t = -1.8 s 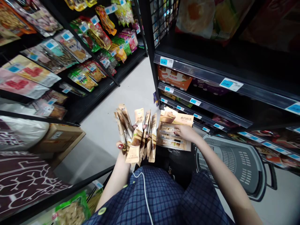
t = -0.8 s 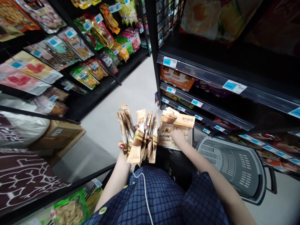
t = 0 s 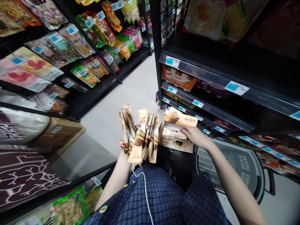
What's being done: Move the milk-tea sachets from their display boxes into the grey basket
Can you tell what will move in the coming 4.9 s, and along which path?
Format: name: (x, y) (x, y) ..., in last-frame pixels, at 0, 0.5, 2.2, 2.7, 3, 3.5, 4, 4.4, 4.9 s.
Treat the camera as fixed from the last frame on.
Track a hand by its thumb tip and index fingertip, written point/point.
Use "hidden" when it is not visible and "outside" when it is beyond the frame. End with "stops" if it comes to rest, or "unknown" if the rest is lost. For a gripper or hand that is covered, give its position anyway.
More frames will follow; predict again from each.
beige milk-tea sachet: (175, 132) (182, 127) (171, 132) hidden hidden hidden hidden hidden hidden
right hand: (183, 131)/(181, 132) (189, 129)/(190, 131) (178, 139)/(176, 139) (178, 139)/(181, 140) (176, 138)/(174, 135) (177, 136)/(175, 135) (181, 131)/(179, 129) (177, 134)/(175, 132) (177, 133)/(176, 134)

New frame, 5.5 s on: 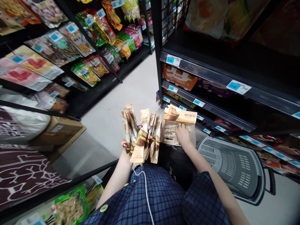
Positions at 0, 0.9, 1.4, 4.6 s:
beige milk-tea sachet: hidden (194, 136) (203, 141) hidden
right hand: (179, 130)/(177, 128) (194, 129)/(189, 130) (211, 127)/(197, 131) (191, 129)/(189, 129)

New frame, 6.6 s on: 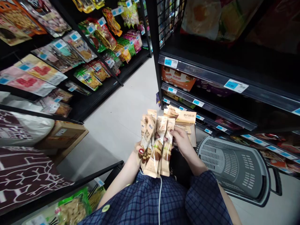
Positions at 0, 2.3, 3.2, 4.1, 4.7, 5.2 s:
bunch of beige milk-tea sachets: (153, 144) (143, 139) (155, 143) (152, 143) (157, 148) (148, 138)
beige milk-tea sachet: hidden hidden (163, 147) (208, 140) (192, 132) (197, 134)
left hand: (147, 146)/(158, 132) (135, 145)/(142, 135) (151, 149)/(164, 135) (147, 150)/(162, 137) (154, 154)/(167, 140) (145, 145)/(156, 130)

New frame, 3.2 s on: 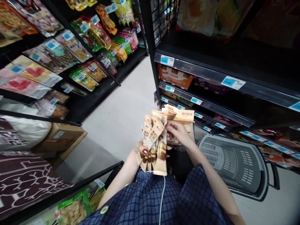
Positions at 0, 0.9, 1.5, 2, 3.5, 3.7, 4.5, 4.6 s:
bunch of beige milk-tea sachets: (154, 142) (150, 143) (155, 148) (146, 138) (149, 141) (160, 149) (148, 142) (150, 142)
beige milk-tea sachet: (162, 147) (207, 139) (190, 130) (195, 133) (175, 133) hidden hidden hidden
left hand: (150, 149)/(162, 134) (146, 150)/(160, 136) (153, 154)/(165, 139) (143, 145)/(154, 130) (146, 150)/(156, 136) (154, 159)/(168, 143) (147, 146)/(159, 134) (148, 148)/(160, 135)
right hand: (166, 125)/(167, 129) (215, 121)/(208, 127) (198, 121)/(189, 122) (204, 130)/(208, 129) (174, 131)/(172, 132) unknown

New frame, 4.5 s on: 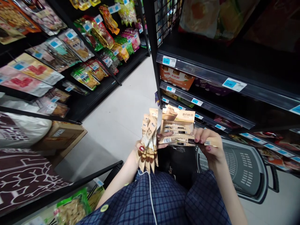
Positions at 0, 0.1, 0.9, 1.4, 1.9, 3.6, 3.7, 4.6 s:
bunch of beige milk-tea sachets: (149, 141) (150, 141) (157, 140) (142, 136) (143, 137) (150, 145) (149, 144) (140, 139)
beige milk-tea sachet: (187, 140) (190, 142) (190, 135) (187, 127) (179, 125) hidden hidden hidden
beige milk-tea sachet: hidden hidden hidden hidden hidden (196, 139) (198, 144) (182, 131)
left hand: (147, 145)/(159, 134) (148, 148)/(160, 135) (158, 153)/(164, 136) (142, 139)/(148, 127) (145, 139)/(152, 130) (153, 139)/(163, 136) unknown
right hand: (205, 146)/(203, 142) (204, 146)/(206, 140) (188, 132)/(187, 129) (195, 122)/(199, 122) (188, 126)/(189, 122) (217, 135)/(215, 135) (219, 138)/(215, 138) (197, 129)/(195, 126)

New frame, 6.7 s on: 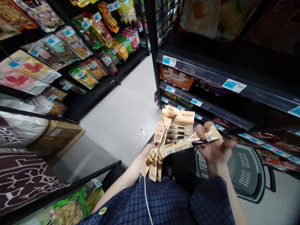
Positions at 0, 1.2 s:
bunch of beige milk-tea sachets: (156, 150) (139, 139)
beige milk-tea sachet: (191, 142) (179, 137)
left hand: (158, 143)/(166, 143) (141, 135)/(146, 127)
right hand: (224, 134)/(208, 133) (189, 133)/(190, 133)

